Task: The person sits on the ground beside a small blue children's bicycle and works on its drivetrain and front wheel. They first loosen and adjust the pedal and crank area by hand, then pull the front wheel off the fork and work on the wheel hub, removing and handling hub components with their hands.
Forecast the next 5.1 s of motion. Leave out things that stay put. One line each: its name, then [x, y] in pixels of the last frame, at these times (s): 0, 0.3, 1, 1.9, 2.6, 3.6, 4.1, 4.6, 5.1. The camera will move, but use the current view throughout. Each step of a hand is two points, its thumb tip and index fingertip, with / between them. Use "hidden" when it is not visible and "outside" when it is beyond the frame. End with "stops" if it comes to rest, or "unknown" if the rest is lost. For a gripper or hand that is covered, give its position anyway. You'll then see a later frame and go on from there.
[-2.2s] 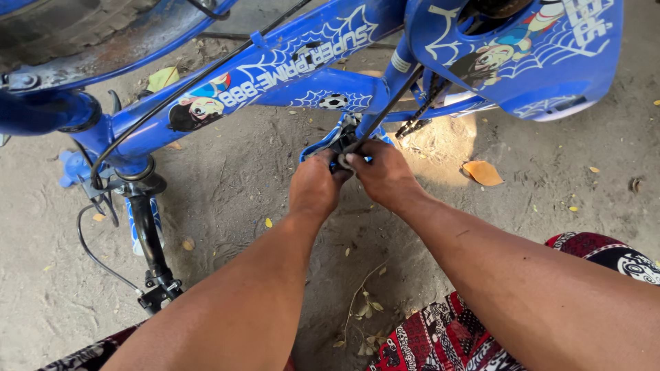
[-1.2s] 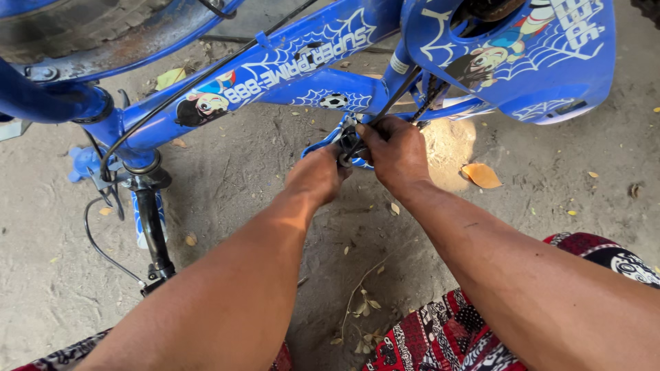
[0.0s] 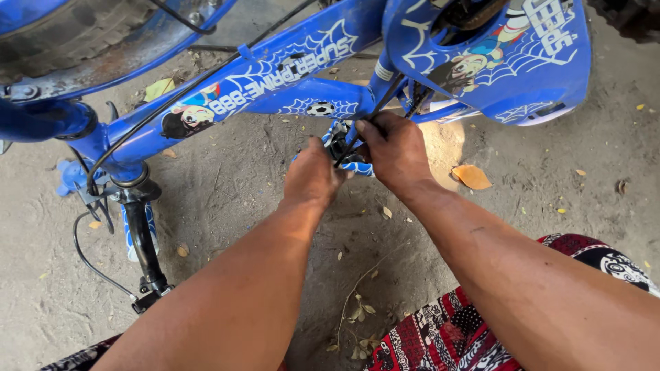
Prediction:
left hand: [348, 175]/[320, 157] [341, 177]/[341, 162] [340, 167]/[330, 159] [341, 154]/[342, 149] [351, 146]/[344, 140] [335, 178]/[332, 164] [339, 172]/[325, 161] [345, 179]/[314, 160] [337, 181]/[330, 169]
right hand: [358, 124]/[357, 127] [355, 123]/[364, 133] [364, 114]/[366, 122] [360, 108]/[370, 120] [365, 107]/[365, 114] [365, 106]/[367, 113] [365, 104]/[366, 110] stops

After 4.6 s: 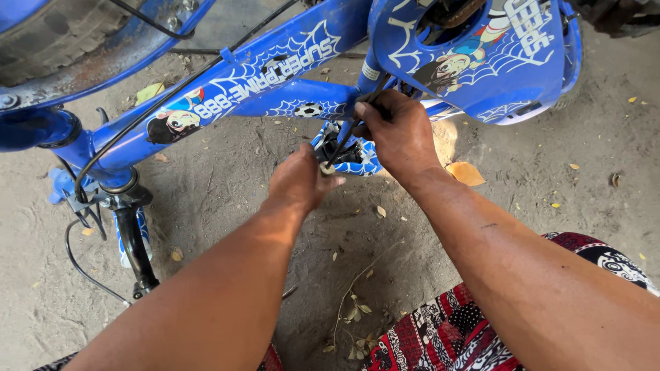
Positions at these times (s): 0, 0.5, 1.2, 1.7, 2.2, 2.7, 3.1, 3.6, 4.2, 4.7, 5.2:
left hand: [341, 179]/[310, 161] [334, 182]/[326, 170] [331, 172]/[329, 159] [345, 173]/[323, 155] [337, 178]/[337, 154] [333, 176]/[327, 164] [332, 170]/[327, 176] [332, 176]/[319, 158] [340, 181]/[329, 164] [343, 171]/[326, 148] [338, 175]/[323, 155]
right hand: [360, 107]/[360, 109] [362, 107]/[358, 104] [353, 127]/[353, 122] [353, 125]/[352, 127] [351, 124]/[351, 126] [370, 89]/[371, 90] [396, 78]/[388, 75] [393, 74]/[385, 73] stops

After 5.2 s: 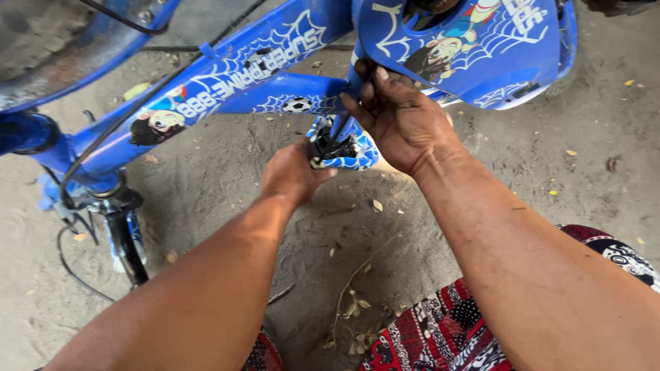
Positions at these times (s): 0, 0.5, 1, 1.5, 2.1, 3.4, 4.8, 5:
left hand: [333, 174]/[317, 154] [338, 175]/[321, 153] [343, 182]/[326, 164] [340, 181]/[325, 168] [338, 178]/[320, 161] [341, 177]/[325, 170] [342, 178]/[313, 160] [332, 179]/[331, 166]
right hand: [383, 71]/[372, 66] [384, 74]/[375, 67] [386, 72]/[376, 66] [381, 72]/[372, 68] [385, 72]/[375, 67] [385, 70]/[378, 65] [355, 114]/[354, 116] [354, 115]/[353, 119]

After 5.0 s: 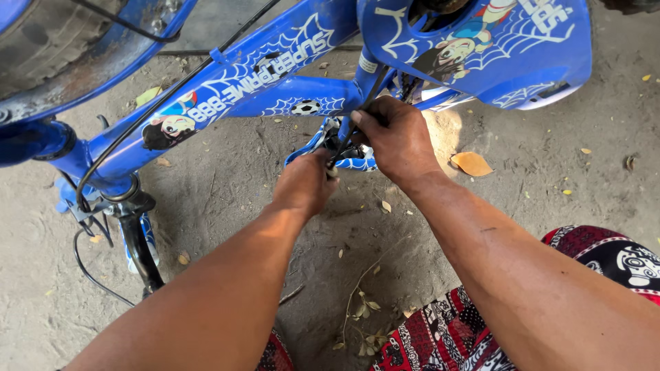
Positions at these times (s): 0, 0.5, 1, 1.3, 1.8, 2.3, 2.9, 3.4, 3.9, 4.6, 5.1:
left hand: [335, 181]/[334, 167] [339, 182]/[332, 163] [332, 181]/[333, 167] [341, 172]/[310, 152] [349, 174]/[317, 154] [340, 170]/[329, 162] [334, 174]/[331, 158] [335, 171]/[334, 160] [337, 168]/[340, 150] [334, 171]/[333, 156] [335, 173]/[327, 160]
right hand: [356, 117]/[356, 120] [353, 127]/[348, 128] [347, 128]/[343, 126] [348, 121]/[349, 124] [348, 117]/[354, 123] [348, 125]/[348, 126] [347, 125]/[348, 125] [349, 120]/[356, 124] stops

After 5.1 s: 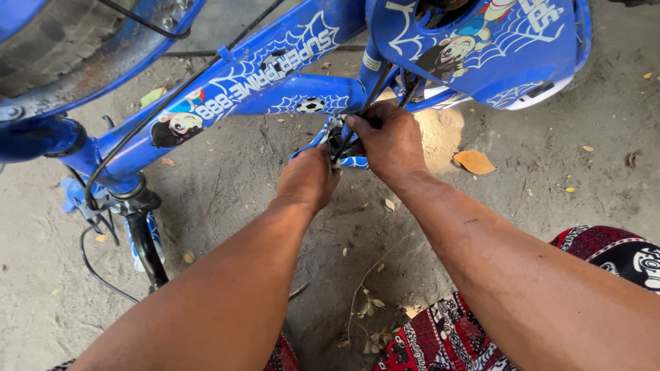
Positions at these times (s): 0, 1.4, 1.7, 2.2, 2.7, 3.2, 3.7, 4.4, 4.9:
left hand: [338, 172]/[330, 160] [340, 171]/[328, 155] [337, 178]/[336, 165] [343, 163]/[333, 149] [347, 172]/[324, 163] [346, 178]/[326, 156] [338, 173]/[332, 160] [351, 174]/[316, 148] [335, 154]/[329, 164]
right hand: [350, 119]/[355, 124] [346, 121]/[350, 125] [347, 123]/[349, 127] [348, 123]/[351, 127] [349, 120]/[356, 124] [349, 124]/[353, 128] [348, 122]/[360, 127] [346, 118]/[354, 124] [389, 65]/[390, 80]

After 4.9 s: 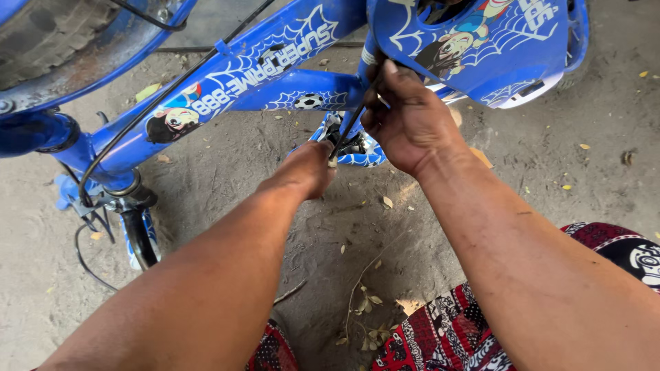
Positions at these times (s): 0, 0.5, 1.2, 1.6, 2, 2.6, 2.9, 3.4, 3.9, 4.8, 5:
left hand: [333, 153]/[327, 163] [332, 152]/[331, 154] [337, 172]/[334, 154] [344, 167]/[322, 152] [344, 168]/[322, 144] [336, 169]/[328, 153] [333, 163]/[326, 151] [348, 174]/[316, 153] [336, 169]/[334, 149] [333, 166]/[330, 157] [335, 171]/[336, 164]
right hand: [388, 63]/[389, 78] [396, 63]/[390, 62] [393, 67]/[387, 62] [393, 67]/[387, 64] [393, 66]/[389, 65] [389, 71]/[379, 75] [344, 133]/[341, 126] [342, 136]/[345, 136] [343, 139]/[343, 134] [340, 130]/[346, 130] [344, 127]/[353, 131]

